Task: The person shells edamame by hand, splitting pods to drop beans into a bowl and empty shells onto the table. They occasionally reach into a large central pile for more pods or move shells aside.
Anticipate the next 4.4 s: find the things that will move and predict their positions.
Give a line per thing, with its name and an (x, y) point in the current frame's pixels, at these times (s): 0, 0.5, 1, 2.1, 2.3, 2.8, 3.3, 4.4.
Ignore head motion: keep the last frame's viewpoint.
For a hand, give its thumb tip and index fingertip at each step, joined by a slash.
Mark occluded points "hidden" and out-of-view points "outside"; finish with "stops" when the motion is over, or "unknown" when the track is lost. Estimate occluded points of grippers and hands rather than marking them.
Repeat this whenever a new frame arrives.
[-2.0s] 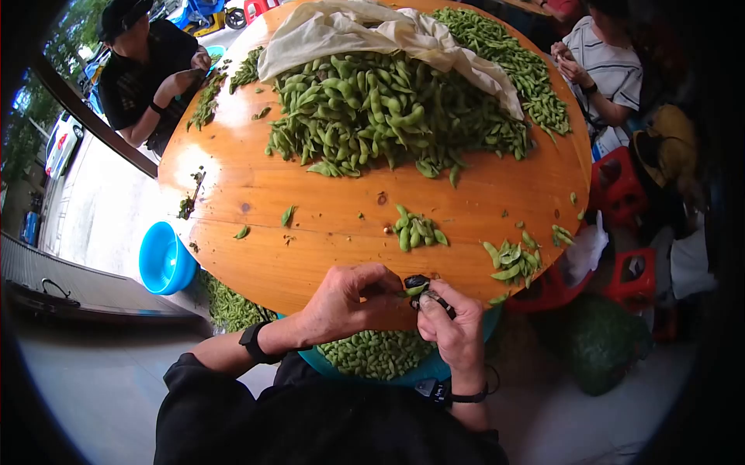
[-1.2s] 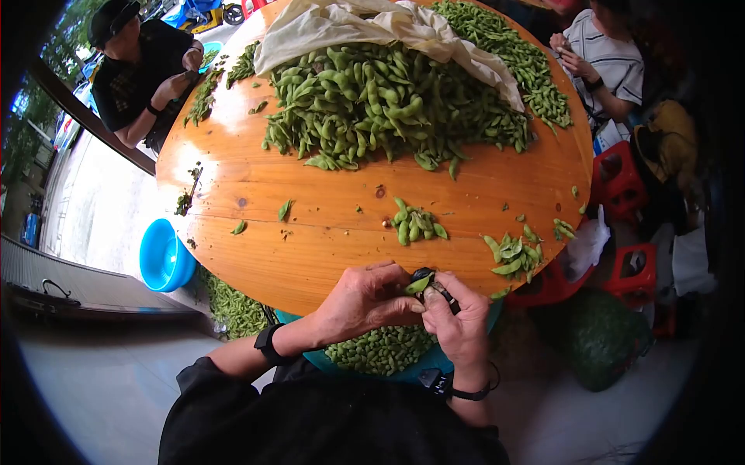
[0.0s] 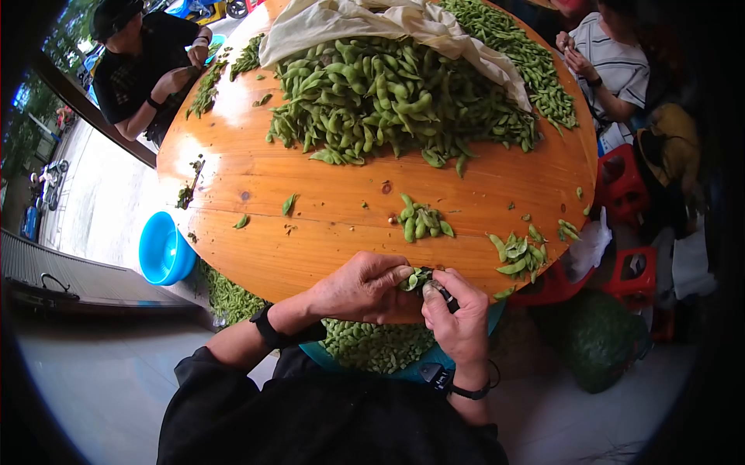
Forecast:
small black shelling tool: (430, 278) (425, 278) (434, 271) (520, 269) (516, 269) (439, 283) (423, 289) (419, 304)
green edamame pod: (414, 279) (411, 279) (421, 278) (508, 270) (507, 267) hidden hidden hidden
green edamame pod: hidden hidden hidden hidden hidden (433, 273) (422, 295) (416, 310)
left hand: (407, 274)/(402, 290) (406, 284)/(419, 284) (403, 284)/(425, 273) (383, 197)/(390, 184) (391, 210)/(414, 200) (417, 283)/(432, 258) (410, 297)/(417, 256) (402, 320)/(413, 289)
right hand: (424, 291)/(423, 280) (422, 293)/(427, 279) (432, 287)/(436, 274) (515, 281)/(525, 266) (512, 281)/(520, 266) (440, 297)/(432, 279) (432, 303)/(420, 290) (417, 317)/(415, 308)

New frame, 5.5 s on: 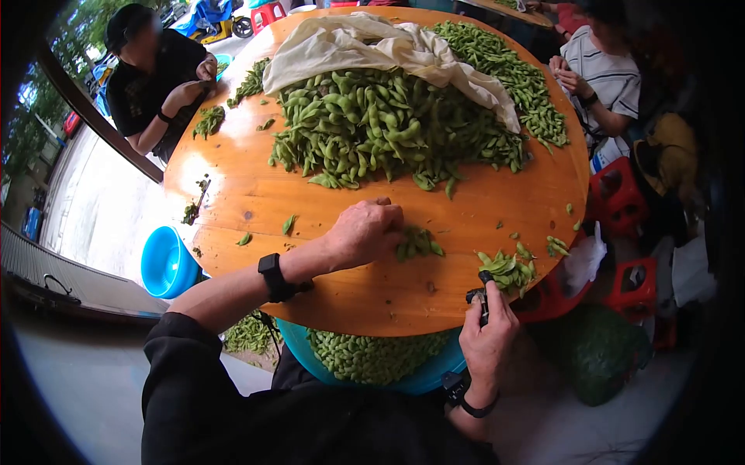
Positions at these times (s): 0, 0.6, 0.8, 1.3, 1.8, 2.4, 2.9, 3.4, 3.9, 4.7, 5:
small black shelling tool: (483, 286) (437, 289) (425, 295) (427, 302) (426, 297) (411, 301) (445, 298) (488, 283) (438, 286) (418, 308) (398, 334)
green edamame pod: hidden (428, 296) (420, 300) (421, 314) (422, 305) (399, 306) (433, 305) (485, 246) stops
green edamame pod: hidden hidden hidden hidden hidden hidden hidden hidden (417, 278) (411, 318) (393, 344)
green edamame pod: hidden hidden hidden hidden hidden hidden hidden hidden (392, 298) (388, 342) (383, 353)
left hand: (396, 231)/(394, 225) (408, 300)/(414, 296) (404, 307)/(406, 300) (405, 305)/(409, 316) (411, 305)/(404, 302) (401, 310)/(402, 321) (395, 342)/(405, 345) (404, 241)/(423, 236) (411, 281)/(411, 279) (399, 315)/(403, 318) (391, 338)/(382, 346)
right hand: (479, 303)/(487, 278) (437, 309)/(431, 294) (428, 311)/(420, 296) (434, 318)/(425, 305) (424, 311)/(423, 301) (413, 318)/(411, 302) (446, 314)/(447, 302) (487, 298)/(493, 278) (436, 302)/(434, 287) (425, 324)/(417, 313) (407, 346)/(403, 336)

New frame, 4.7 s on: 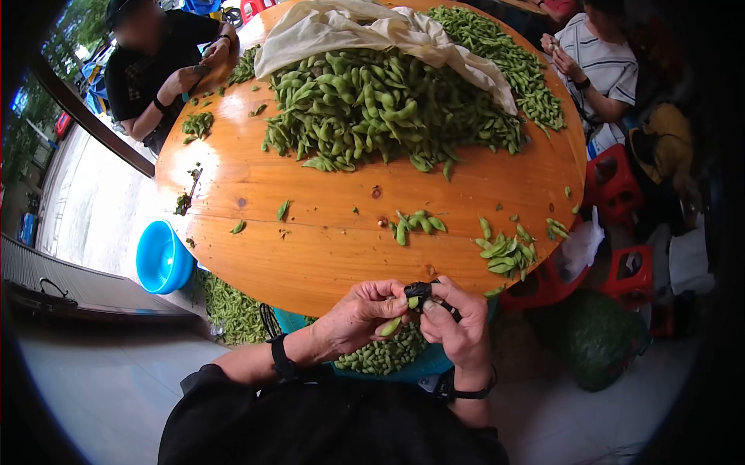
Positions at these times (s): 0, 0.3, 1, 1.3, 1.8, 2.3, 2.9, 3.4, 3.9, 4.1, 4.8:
small black shelling tool: (420, 292) (400, 320) (414, 341) (410, 338) (438, 305) (422, 298) (413, 307) (410, 320) (402, 339) (391, 332) (393, 336)
green edamame pod: (413, 302) (395, 330) hidden hidden hidden hidden hidden hidden hidden hidden hidden
green edamame pod: (390, 328) (385, 340) (376, 363) (373, 372) (426, 314) (407, 305) (403, 316) (379, 350) (375, 347) (386, 349) (388, 355)
left hand: (401, 299)/(406, 303) (393, 324)/(384, 332) (355, 355)/(352, 347) (370, 360)/(364, 365) (410, 323)/(408, 314) (403, 310)/(401, 317) (401, 320)/(394, 329) (384, 352)/(371, 347) (371, 340)/(365, 353) (385, 339)/(384, 358) (383, 362)/(381, 357)
right hand: (428, 308)/(420, 296) (410, 332)/(405, 322) (416, 352)/(418, 341) (411, 353)/(415, 339) (424, 327)/(431, 306) (424, 318)/(417, 301) (420, 323)/(414, 312) (416, 337)/(414, 324) (401, 353)/(406, 337) (389, 353)/(395, 332) (391, 351)/(392, 339)

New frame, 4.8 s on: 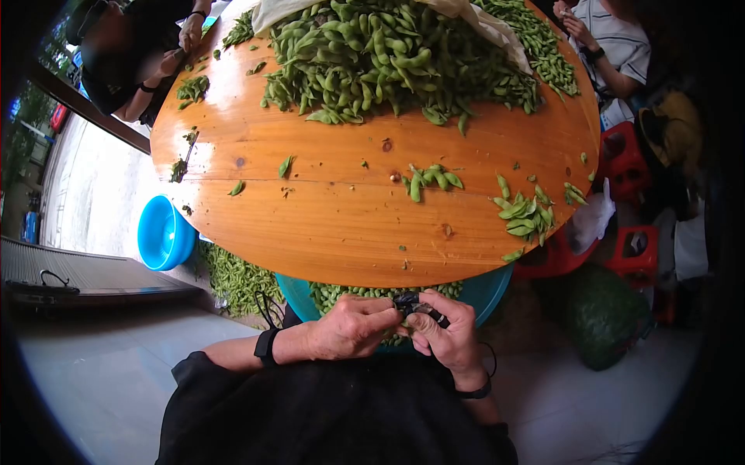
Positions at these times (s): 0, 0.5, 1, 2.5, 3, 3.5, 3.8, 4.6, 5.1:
small black shelling tool: (409, 302) (402, 297) (467, 277) (435, 228) (426, 250) (429, 271) (429, 276) (531, 228) (478, 235)
green edamame pod: hidden hidden hidden (432, 229) (427, 258) (414, 268) (411, 270) (519, 232) hidden
left hand: (397, 332)/(395, 326) (386, 324)/(387, 322) (447, 293)/(439, 306) (415, 239)/(411, 235) (408, 265)/(417, 246) (400, 274)/(406, 257) (401, 268)/(414, 262) (435, 200)/(447, 190) (450, 234)/(449, 229)
right hand: (407, 319)/(407, 306) (398, 309)/(401, 298) (445, 298)/(465, 273) (439, 245)/(425, 231) (440, 269)/(429, 249) (421, 282)/(422, 272) (417, 288)/(418, 271) (527, 249)/(535, 225) (476, 259)/(471, 243)

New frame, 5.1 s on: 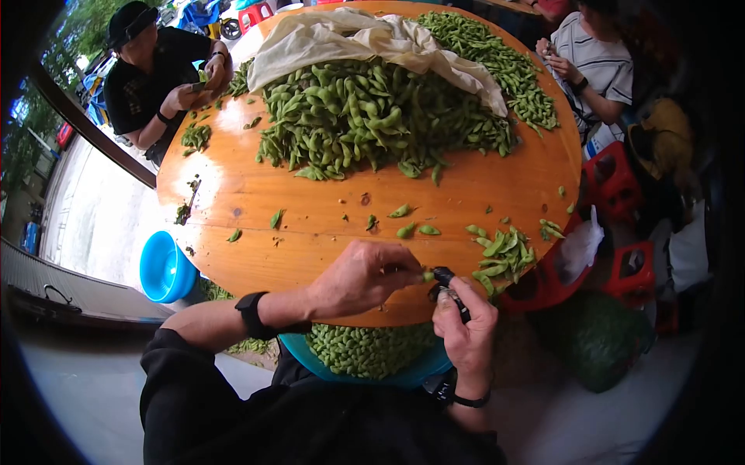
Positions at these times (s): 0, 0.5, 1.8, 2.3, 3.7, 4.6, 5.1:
small black shelling tool: (443, 279) (392, 309) (377, 336) (489, 277) (468, 284) (396, 313) (394, 327)
green edamame pod: (427, 276) (387, 318) (373, 343) (480, 277) hidden hidden hidden
green edamame pod: (405, 230) (405, 230) (405, 230) (405, 230) (458, 259) (390, 323) (396, 335)
left hand: (414, 280)/(415, 274) (380, 324)/(376, 326) (370, 351)/(366, 346) (389, 276)/(393, 270) (445, 258)/(449, 253) (378, 321)/(385, 324) (388, 340)/(383, 328)
right hand: (442, 300)/(437, 286) (397, 326)/(389, 312) (383, 350)/(377, 338) (488, 295)/(490, 274) (464, 300)/(463, 286) (400, 328)/(395, 319) (402, 339)/(399, 325)

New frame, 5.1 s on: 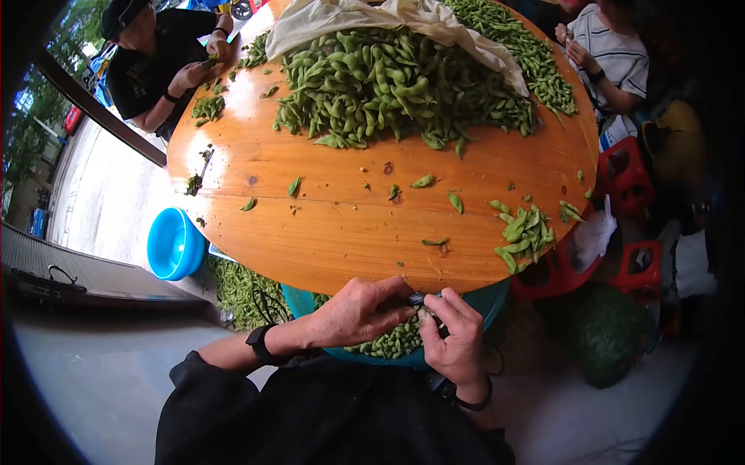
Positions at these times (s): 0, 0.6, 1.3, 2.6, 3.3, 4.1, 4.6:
small black shelling tool: (418, 300) (528, 250) (468, 263) (420, 290) (422, 288) (525, 249) (486, 260)
green edamame pod: (419, 309) (513, 251) hidden hidden hidden hidden hidden
green edamame pod: (455, 202) (455, 202) (463, 265) (413, 292) (411, 287) (510, 249) hidden
green edamame pod: (424, 181) (424, 181) (424, 181) (424, 181) (424, 181) (424, 181) (452, 231)
left hand: (411, 314)/(405, 302) (432, 266)/(441, 257) (456, 266)/(458, 253) (402, 306)/(407, 281) (412, 296)/(417, 287) (420, 222)/(421, 216) (445, 234)/(445, 224)
right hand: (425, 313)/(424, 298) (521, 272)/(525, 253) (474, 278)/(463, 257) (423, 300)/(422, 288) (424, 304)/(426, 291) (516, 265)/(525, 245) (483, 279)/(485, 260)

